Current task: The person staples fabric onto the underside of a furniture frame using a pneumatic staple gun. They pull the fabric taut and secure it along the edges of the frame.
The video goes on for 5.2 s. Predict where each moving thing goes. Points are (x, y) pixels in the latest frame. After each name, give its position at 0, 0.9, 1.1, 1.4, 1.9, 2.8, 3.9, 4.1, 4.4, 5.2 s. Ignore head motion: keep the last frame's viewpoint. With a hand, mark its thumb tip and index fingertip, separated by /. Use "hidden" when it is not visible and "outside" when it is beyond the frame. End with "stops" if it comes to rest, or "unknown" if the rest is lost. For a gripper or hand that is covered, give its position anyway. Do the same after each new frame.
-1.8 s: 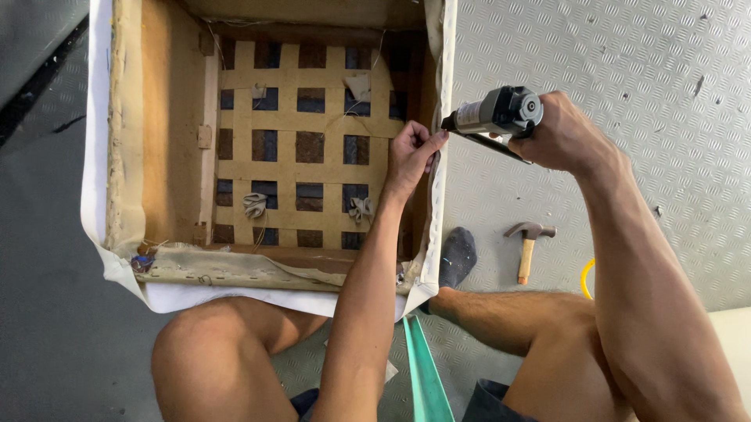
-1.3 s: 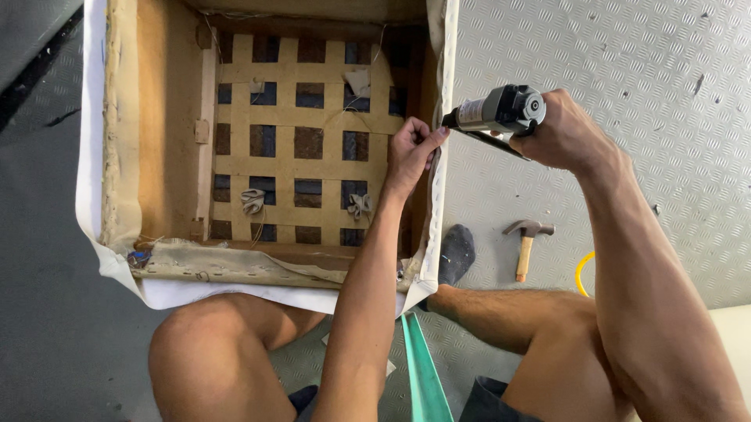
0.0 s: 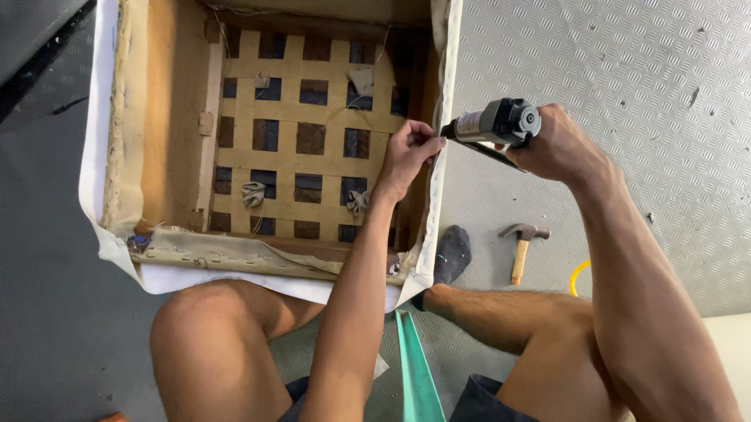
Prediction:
wooden furniture frame with webbing and cream fabric: (279, 122) (279, 124) (277, 127) (278, 128) (284, 116) (293, 127) (330, 109) (335, 110) (338, 106) (348, 103)
pneumatic staple gun: (498, 127) (498, 138) (499, 140) (495, 140) (566, 117) (541, 173) (555, 260) (564, 262) (554, 260) (515, 176)
left hand: (447, 142)/(433, 134) (449, 157)/(431, 143) (451, 157)/(432, 144) (454, 163)/(431, 145) (443, 205)/(410, 175) (437, 227)/(408, 200) (461, 222)/(452, 174) (485, 231)/(471, 186) (495, 226)/(477, 216) (491, 206)/(485, 202)
right hand: (513, 150)/(505, 137) (519, 163)/(517, 156) (519, 165)/(520, 157) (518, 164)/(520, 158) (567, 143)/(573, 130) (517, 171)/(525, 171) (536, 267)/(550, 271) (546, 268)/(555, 273) (538, 266)/(546, 267) (491, 189)/(502, 195)

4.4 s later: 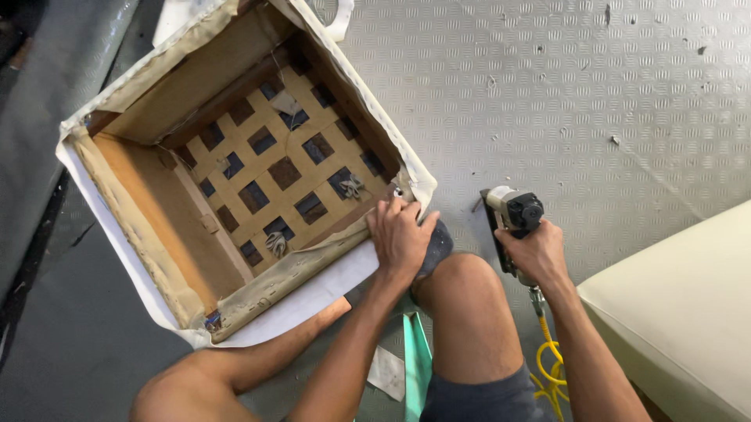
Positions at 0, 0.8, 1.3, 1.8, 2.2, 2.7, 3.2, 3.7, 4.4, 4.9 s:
wooden furniture frame with webbing and cream fabric: (251, 164) (258, 159) (256, 160) (243, 164) (239, 169) (242, 175) (238, 180) (241, 177) stops
pneumatic staple gun: (514, 220) (440, 160) (443, 163) (477, 196) (473, 198) (475, 191) (483, 179) (480, 183) (475, 200) (455, 209)
left hand: (435, 211)/(417, 208) (421, 195)/(416, 193) (417, 176)/(411, 173) (425, 175)/(404, 165) (431, 172)/(416, 170) (437, 172)/(428, 170) (425, 175)/(412, 175) (404, 197)/(398, 202) (405, 193)/(397, 203) (405, 188)/(401, 199)
right hand: (500, 232)/(511, 230) (421, 179)/(439, 180) (426, 180)/(444, 181) (463, 210)/(475, 207) (462, 214)/(478, 223) (478, 212)/(468, 204) (478, 205)/(473, 190) (476, 204)/(468, 195) (472, 226)/(464, 213) (453, 229)/(449, 215)

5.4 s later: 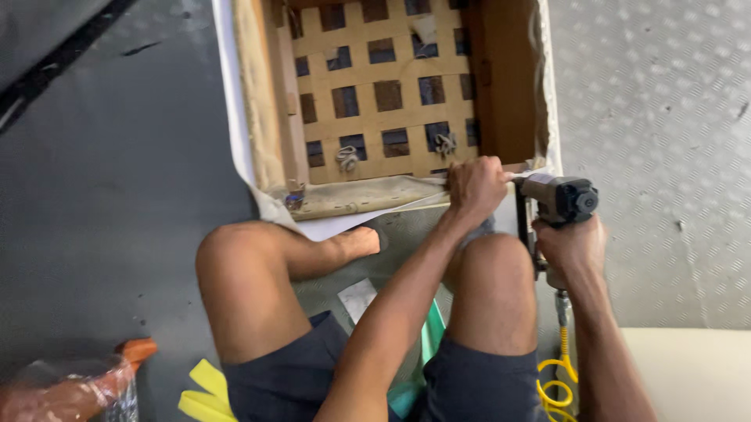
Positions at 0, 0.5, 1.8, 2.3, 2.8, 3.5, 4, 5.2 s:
wooden furniture frame with webbing and cream fabric: (385, 80) (396, 70) (442, 49) (444, 53) (439, 60) (443, 65) (444, 62) (433, 65)
pneumatic staple gun: (557, 204) (587, 225) (566, 165) (544, 167) (547, 178) (532, 177) (522, 179) (507, 231)
left hand: (514, 172)/(499, 177) (448, 175)/(446, 159) (485, 229)/(485, 223) (486, 235)/(482, 230) (463, 238)/(448, 236) (463, 236)/(451, 228) (451, 228)/(443, 225) (439, 219)/(420, 205)
right hand: (539, 222)/(545, 215) (565, 241)/(563, 220) (562, 177)/(575, 174) (562, 186)/(550, 166) (560, 201)/(546, 179) (544, 202)/(534, 181) (537, 200)/(529, 184) (524, 251)/(523, 241)

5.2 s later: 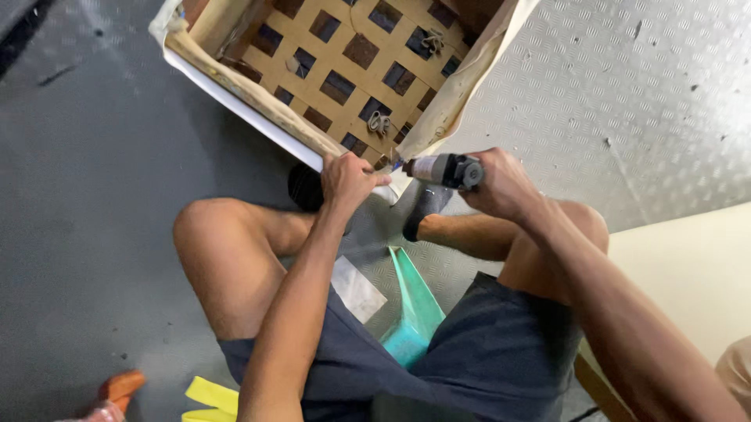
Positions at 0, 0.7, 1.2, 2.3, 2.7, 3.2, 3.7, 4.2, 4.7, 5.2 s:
wooden furniture frame with webbing and cream fabric: (350, 35) (351, 44) (350, 38) (358, 18) (351, 24) (348, 28) stops
pneumatic staple gun: (448, 171) (433, 185) (431, 185) (517, 116) (487, 111) (490, 107) (495, 114) (489, 117) (484, 114) (480, 130)
left hand: (391, 181)/(371, 172) (396, 179)/(382, 174) (392, 180)/(380, 176) (444, 102)/(426, 116) (437, 104)/(426, 113) (442, 107)/(436, 113) (444, 108)/(436, 114) (445, 107)/(437, 116) (433, 128)/(422, 136) (429, 125)/(420, 136)
right hand: (466, 185)/(464, 177) (455, 197)/(457, 193) (454, 196)/(450, 186) (510, 126)/(518, 127) (498, 133)/(501, 134) (493, 124)/(499, 124) (493, 130)/(494, 123) (487, 133)/(494, 130) (489, 132)/(482, 124) (483, 146)/(483, 138)

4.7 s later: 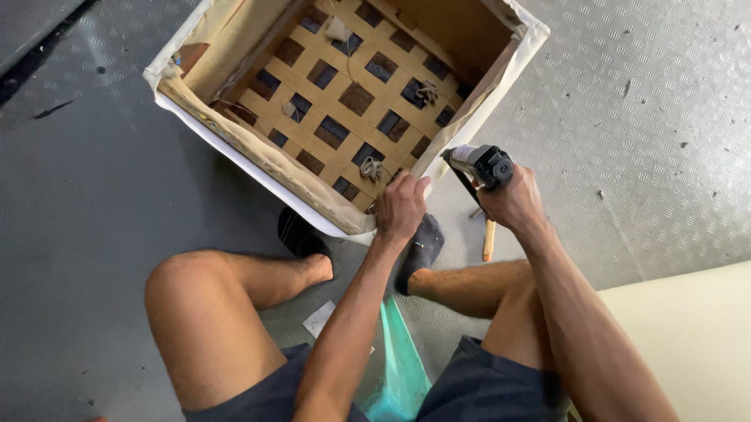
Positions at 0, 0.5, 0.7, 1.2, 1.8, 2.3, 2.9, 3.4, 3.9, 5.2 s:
pneumatic staple gun: (481, 168) (476, 183) (480, 191) (469, 190) (464, 183) (459, 182) (453, 184) stops
left hand: (430, 178)/(419, 184) (426, 175)/(417, 184) (426, 175)/(416, 183) (426, 175)/(418, 186) (419, 203)/(406, 200) (427, 213)/(411, 204) (409, 213)/(399, 214) (406, 236)/(406, 219) (406, 222)/(398, 217) (406, 206)/(402, 203)
right hand: (486, 185)/(478, 177) (479, 199)/(479, 191) (483, 207)/(478, 195) (470, 203)/(469, 195) (464, 198)/(465, 188) (465, 199)/(470, 195) (460, 201)/(467, 200) (461, 200)/(468, 203) (460, 202)/(468, 208) (461, 198)/(466, 200)

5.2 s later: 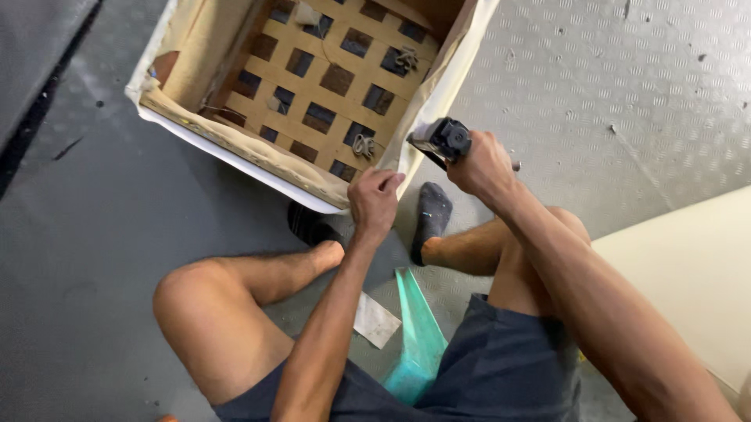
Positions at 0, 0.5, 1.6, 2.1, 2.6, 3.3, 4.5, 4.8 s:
pneumatic staple gun: (444, 141) (447, 158) (438, 163) (442, 168) (439, 171) (432, 178) (428, 186) (430, 196)
left hand: (400, 176)/(395, 174) (390, 172)/(383, 178) (391, 170)/(386, 178) (395, 175)/(386, 180) (388, 175)/(382, 179) (388, 174)/(385, 175) (381, 195)/(375, 200) (382, 192)/(375, 196)
right hand: (455, 158)/(460, 158) (467, 173)/(469, 171) (454, 180)/(459, 172) (458, 186)/(458, 180) (451, 186)/(449, 176) (448, 193)/(449, 185) (444, 196)/(447, 192) (448, 207)/(449, 200)

